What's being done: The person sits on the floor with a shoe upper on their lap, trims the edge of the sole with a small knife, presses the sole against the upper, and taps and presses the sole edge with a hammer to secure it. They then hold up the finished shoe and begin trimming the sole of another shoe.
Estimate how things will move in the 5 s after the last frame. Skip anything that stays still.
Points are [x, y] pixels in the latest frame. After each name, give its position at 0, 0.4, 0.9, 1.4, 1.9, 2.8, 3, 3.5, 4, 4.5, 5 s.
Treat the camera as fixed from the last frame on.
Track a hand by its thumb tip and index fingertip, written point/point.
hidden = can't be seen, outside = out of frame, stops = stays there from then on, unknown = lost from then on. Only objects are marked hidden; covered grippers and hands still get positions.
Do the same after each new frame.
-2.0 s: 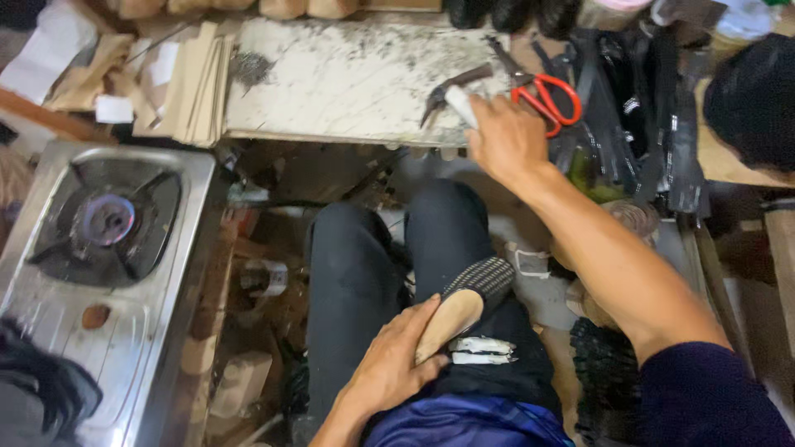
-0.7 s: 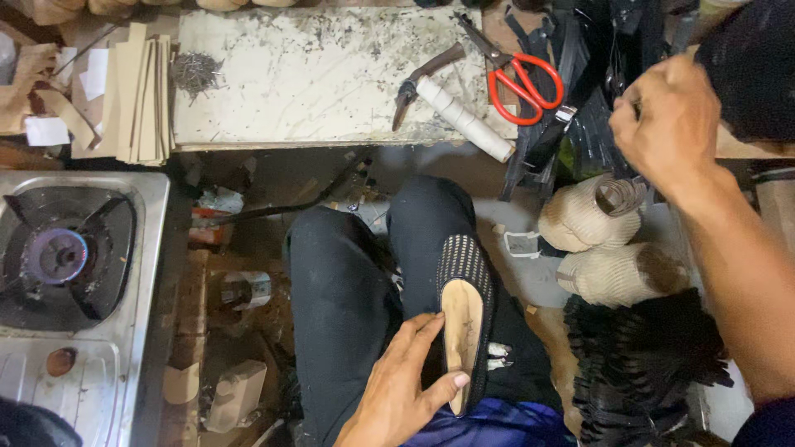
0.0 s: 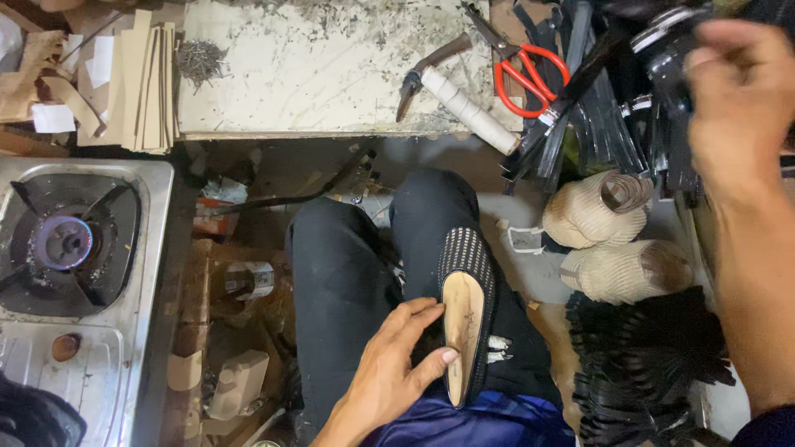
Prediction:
black woven shoe on a wooden last: [466, 313] [462, 321] [462, 321] [462, 321] [462, 321] [462, 321] [462, 321] [462, 321] [462, 321] [437, 317] [423, 315]
black strap with silver buckle: [658, 35] [596, 124] [533, 132] [513, 144] [397, 204] [385, 283] [406, 298] [449, 326] [454, 329] [423, 337] [410, 337]
bunch of black straps: [671, 75] [592, 93] [592, 66] [532, 79] [590, 37] hidden hidden hidden hidden hidden hidden
left hand: [453, 354]/[437, 308] [483, 281]/[475, 237] [504, 159]/[512, 148] [492, 173]/[505, 165] [367, 239]/[388, 218] [374, 286]/[379, 270] [387, 296]/[391, 285] [412, 321]/[420, 320] [426, 322]/[435, 327] [396, 322]/[418, 320] [382, 322]/[410, 309]
right hand: [702, 52]/[714, 25] [617, 131]/[629, 118] [548, 155]/[554, 130] [521, 79]/[522, 51] [584, 30]/outside [423, 323]/[416, 257] [460, 310]/[453, 294] [505, 336]/[504, 343] [493, 345]/[498, 351] [474, 354]/[482, 354] [464, 351]/[475, 354]

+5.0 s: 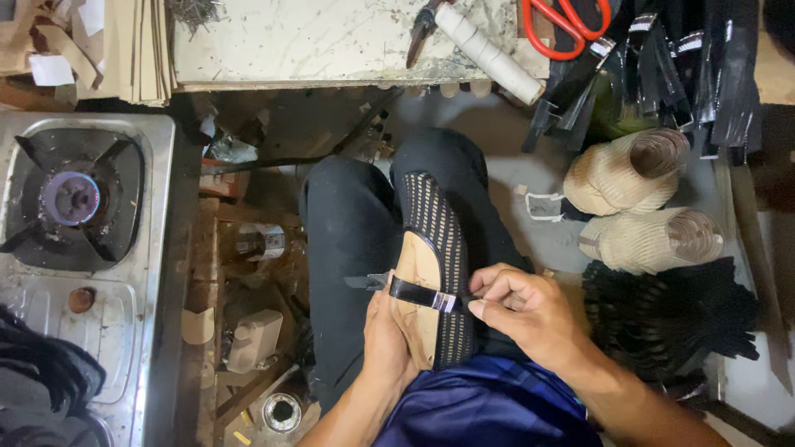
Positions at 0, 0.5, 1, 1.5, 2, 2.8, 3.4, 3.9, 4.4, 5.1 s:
black woven shoe on a wooden last: [432, 268] [416, 252] [444, 236] [493, 242] [510, 249] [349, 222] [305, 218] [302, 239] [296, 253] [295, 238]
black strap with silver buckle: [420, 294] [422, 296] [414, 288] [480, 285] [480, 305] [353, 240] [348, 231] [359, 238] stops
left hand: [390, 277]/[420, 266] [378, 279]/[399, 261] [433, 286]/[413, 249] [453, 298]/[452, 290] [454, 309]/[417, 247] [362, 258]/[339, 208] [360, 259]/[341, 207] [373, 263]/[348, 214] [374, 262]/[348, 215] [371, 263]/[355, 221]
right hand: [476, 309]/[488, 313] [473, 295]/[470, 280] [455, 325]/[474, 241] [512, 273]/[486, 245] [527, 307]/[503, 251] [397, 256]/[396, 239] [363, 242]/[367, 234] [371, 241]/[375, 219] [367, 233]/[361, 223] [385, 239]/[369, 228]

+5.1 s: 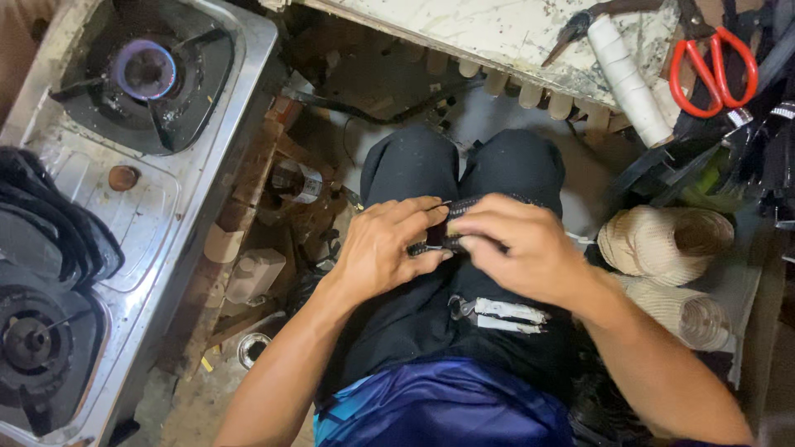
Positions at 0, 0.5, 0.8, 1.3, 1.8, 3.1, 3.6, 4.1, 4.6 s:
black woven shoe on a wooden last: [447, 226] [477, 237] [481, 234] [484, 237] [475, 245] [469, 246] [467, 246] [470, 246] [479, 227]
red-handled scissors: [706, 52] [706, 52] [706, 52] [698, 55] [587, 279] [529, 282] [527, 281] [551, 284] [683, 60]
black strap with silver buckle: [437, 231] [425, 237] [428, 234] [436, 236] [432, 247] [436, 249] [436, 248] [433, 247] [437, 230]
left hand: [442, 260]/[443, 214] [432, 268]/[429, 224] [438, 265]/[433, 218] [439, 267]/[443, 221] [429, 270]/[438, 228] [428, 279]/[441, 233] [425, 278]/[442, 232] [428, 272]/[438, 227] [444, 259]/[442, 215]
right hand: [473, 243]/[461, 227] [758, 112]/[778, 96] [756, 101]/[772, 81] [699, 68]/[723, 25] [576, 295]/[569, 293] [541, 309]/[529, 302] [522, 308]/[527, 302] [548, 319]/[564, 298] [672, 72]/[706, 66]

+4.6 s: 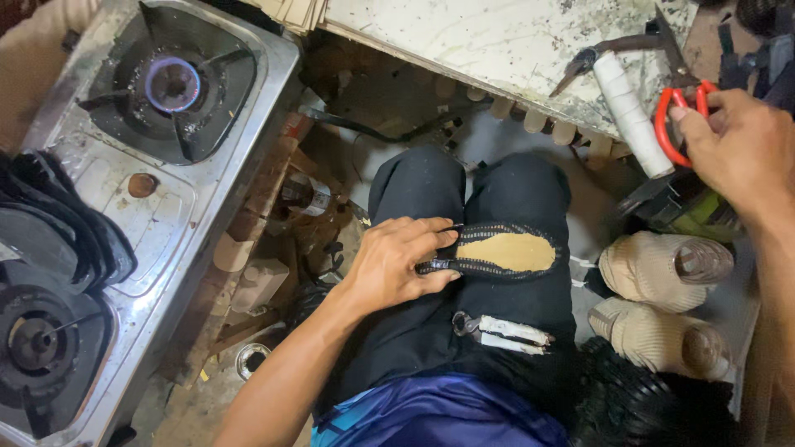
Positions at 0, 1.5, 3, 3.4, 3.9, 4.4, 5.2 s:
black woven shoe on a wooden last: [487, 250] [492, 231] [492, 232] [487, 234] [491, 235] [487, 237] [495, 301]
hammer with white wrapped handle: [622, 96] [567, 338] [509, 285] [510, 287] [501, 287] [558, 325] [601, 272]
black strap with silver buckle: [446, 251] [449, 233] [447, 233] [445, 234] [454, 230] [451, 237] [482, 302]
left hand: [452, 280]/[452, 237] [454, 261]/[447, 222] [436, 247]/[426, 243] [412, 224]/[421, 213] [415, 223]/[423, 210] [416, 225]/[425, 212] [444, 333]/[449, 277]
right hand: [674, 110]/[705, 105] [530, 334]/[547, 297] [494, 307]/[500, 280] [501, 312]/[504, 284] [502, 322]/[508, 285] [529, 332]/[540, 299] [571, 303]/[579, 284]

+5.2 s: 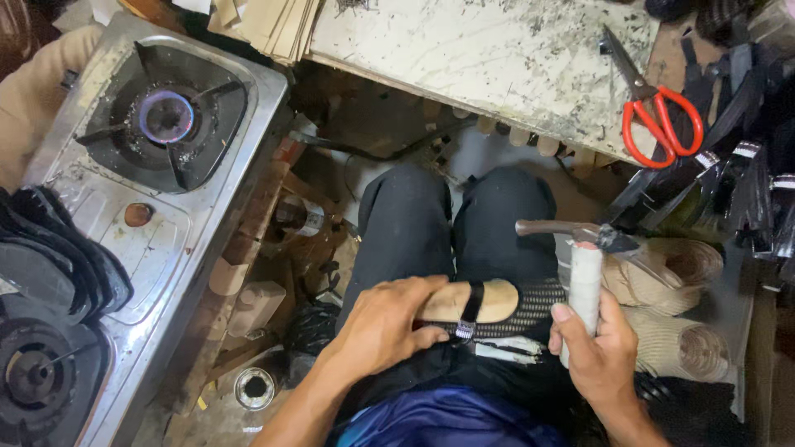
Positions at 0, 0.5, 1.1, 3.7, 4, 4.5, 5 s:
black woven shoe on a wooden last: [484, 307] [490, 313] [489, 312] [478, 282] [440, 219] [531, 143] outside
hammer with white wrapped handle: [585, 273] [580, 202] [573, 99] hidden hidden [578, 101] [578, 101]
black strap with silver buckle: [472, 308] [480, 319] [480, 319] [455, 291] [418, 244] [529, 148] outside
left hand: [436, 341]/[439, 286] [455, 352]/[465, 296] [451, 353]/[459, 298] [432, 320]/[430, 271] [407, 277]/[394, 234] [476, 256]/[491, 207] [470, 233]/[470, 219]
right hand: [559, 305]/[565, 286] [572, 227]/[598, 192] [575, 138]/[594, 106] unknown

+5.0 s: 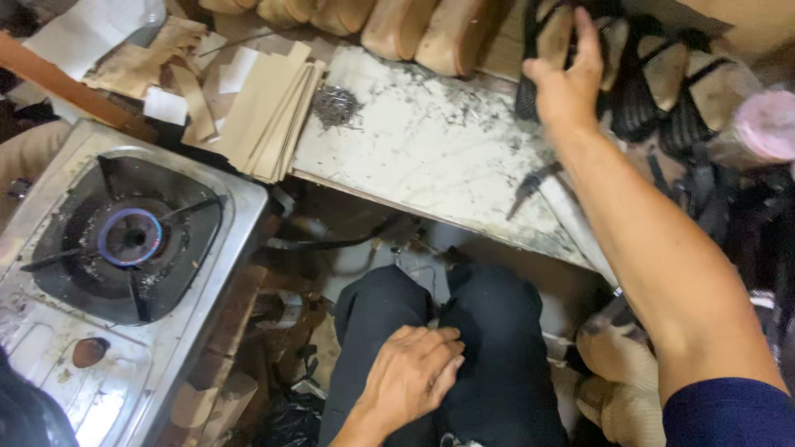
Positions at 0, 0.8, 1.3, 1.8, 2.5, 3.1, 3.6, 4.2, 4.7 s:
black woven shoe on a wooden last: [547, 52] [550, 69] stops
bare wooden shoe last: [453, 35] [462, 32] [420, 317] [155, 148] [190, 353] outside [422, 425] [424, 409] [424, 409]
pincers with white taped handles: outside outside outside [475, 431] outside outside outside outside outside
left hand: [458, 367]/[458, 351] [452, 366]/[455, 351] [421, 367]/[418, 327] [162, 200]/[123, 182] [155, 413]/[136, 404] outside/[427, 415] outside/[397, 379] outside outside
right hand: [521, 51]/outside [459, 2]/outside [470, 387]/[480, 338] [484, 415]/[480, 392] outside/[449, 435] outside/[466, 411] outside outside outside

